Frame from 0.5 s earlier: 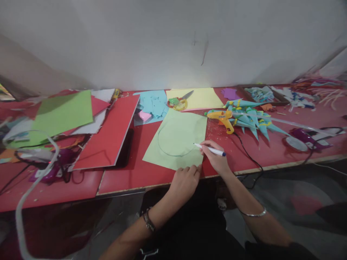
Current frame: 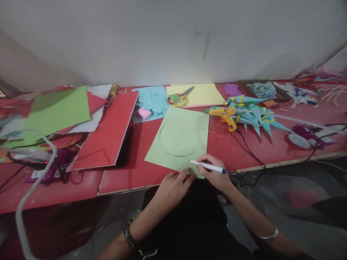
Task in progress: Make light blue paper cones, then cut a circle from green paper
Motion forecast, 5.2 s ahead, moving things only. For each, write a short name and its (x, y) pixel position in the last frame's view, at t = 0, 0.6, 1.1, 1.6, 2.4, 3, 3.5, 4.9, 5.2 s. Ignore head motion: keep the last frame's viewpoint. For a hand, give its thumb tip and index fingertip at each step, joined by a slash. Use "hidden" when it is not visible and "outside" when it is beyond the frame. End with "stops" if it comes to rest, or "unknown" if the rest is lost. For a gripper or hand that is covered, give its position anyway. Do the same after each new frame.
white marker with blue end: (208, 167) (206, 168) (217, 159) (222, 143) (219, 143) (206, 154) (213, 144) (216, 138) (213, 147)
left hand: (185, 182)/(194, 175) (185, 179)/(190, 176) (187, 179)/(192, 174) (184, 178)/(192, 175) (169, 179)/(177, 178) (167, 174)/(181, 165) stops
right hand: (198, 165)/(198, 165) (197, 167)/(196, 167) (208, 157)/(207, 158) (213, 142)/(213, 143) (210, 141)/(209, 145) (197, 154)/(197, 158) (205, 143)/(205, 147) (207, 135)/(208, 137) (205, 145)/(204, 147)

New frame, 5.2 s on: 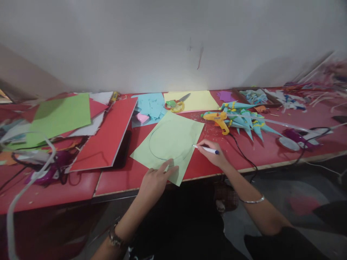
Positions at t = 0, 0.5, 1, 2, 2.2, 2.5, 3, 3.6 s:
white marker with blue end: (207, 149) (196, 169) (207, 148) (201, 167) (202, 168) (194, 173) (194, 170) (216, 175)
left hand: (163, 175)/(176, 167) (164, 175)/(172, 165) (162, 174)/(172, 167) (167, 154)/(164, 132) (167, 150)/(169, 135) (163, 145)/(169, 141) (168, 151)/(174, 150) (192, 167)/(192, 185)
right hand: (198, 147)/(198, 150) (187, 167)/(186, 170) (198, 147)/(198, 150) (198, 160)/(185, 166) (197, 160)/(185, 166) (187, 167)/(176, 171) (188, 164)/(179, 167) (207, 161)/(201, 178)

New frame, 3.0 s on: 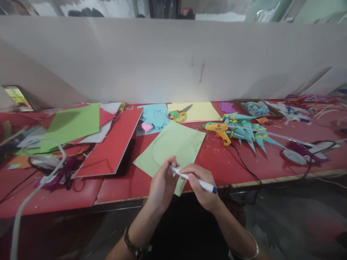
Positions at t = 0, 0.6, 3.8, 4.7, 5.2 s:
light green paper sheet with drawn circle: (172, 150) (172, 150) (172, 150) (169, 154) (172, 160)
white marker with blue end: (194, 181) (217, 186) (174, 181) hidden hidden
left hand: (169, 160)/(175, 159) (193, 177)/(193, 195) (163, 178)/(162, 168) (157, 181)/(160, 167) (166, 200)/(179, 178)
right hand: (188, 174)/(180, 177) (208, 172)/(202, 189) (177, 183)/(182, 183) (182, 152)/(179, 142) (184, 166)/(181, 154)

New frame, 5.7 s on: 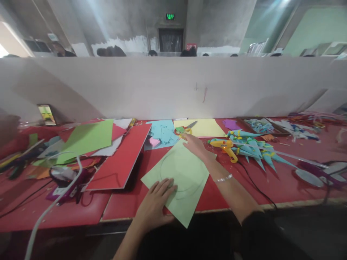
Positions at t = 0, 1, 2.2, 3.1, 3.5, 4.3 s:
light green paper sheet with drawn circle: (181, 178) (179, 179) (181, 180) (187, 184) stops
small green plastic packet: (180, 131) hidden (159, 150) (164, 149) (178, 149) (176, 152)
left hand: (170, 213)/(177, 187) (167, 215)/(177, 188) (169, 215)/(177, 188) (173, 191)/(176, 173) (184, 153)/(177, 142) (183, 155)/(178, 145)
right hand: (184, 144)/(182, 137) (156, 153)/(155, 155) (159, 156)/(156, 145) (168, 153)/(160, 151) (184, 149)/(179, 137) (185, 149)/(183, 150)

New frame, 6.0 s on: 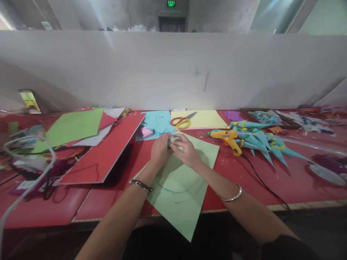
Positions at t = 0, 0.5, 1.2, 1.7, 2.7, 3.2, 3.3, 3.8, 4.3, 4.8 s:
scissors with red and yellow handles: (184, 121) (184, 121) (184, 121) (184, 121) (184, 121) (184, 121) (184, 121) (184, 120) (183, 120) (181, 98)
small green plastic packet: (171, 140) hidden hidden (149, 148) (139, 150) (134, 152) stops
left hand: (173, 145)/(172, 137) (163, 141)/(157, 130) (153, 145)/(156, 143) (146, 153)/(149, 149) (153, 148)/(149, 145) (173, 151)/(163, 145) (170, 152)/(163, 147) (162, 155)/(161, 154) (166, 153)/(166, 153) (160, 166)/(156, 169)
right hand: (172, 144)/(168, 144) (181, 139)/(178, 141) (181, 142)/(178, 144) (179, 145)/(178, 149) (177, 148)/(175, 151) (179, 134)/(176, 130) (178, 129)/(176, 124) (180, 128)/(181, 126) (180, 127)/(183, 126) (178, 109)/(174, 113)

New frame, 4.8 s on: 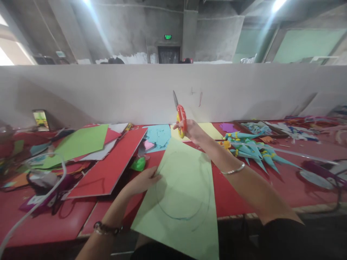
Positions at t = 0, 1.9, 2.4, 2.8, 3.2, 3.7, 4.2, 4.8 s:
light green paper sheet with drawn circle: (182, 191) hidden (151, 135) (153, 134) (158, 138) (150, 136) (146, 133) (139, 132)
scissors with red and yellow handles: (180, 116) hidden hidden hidden (224, 192) (219, 189) (221, 188) (219, 194)

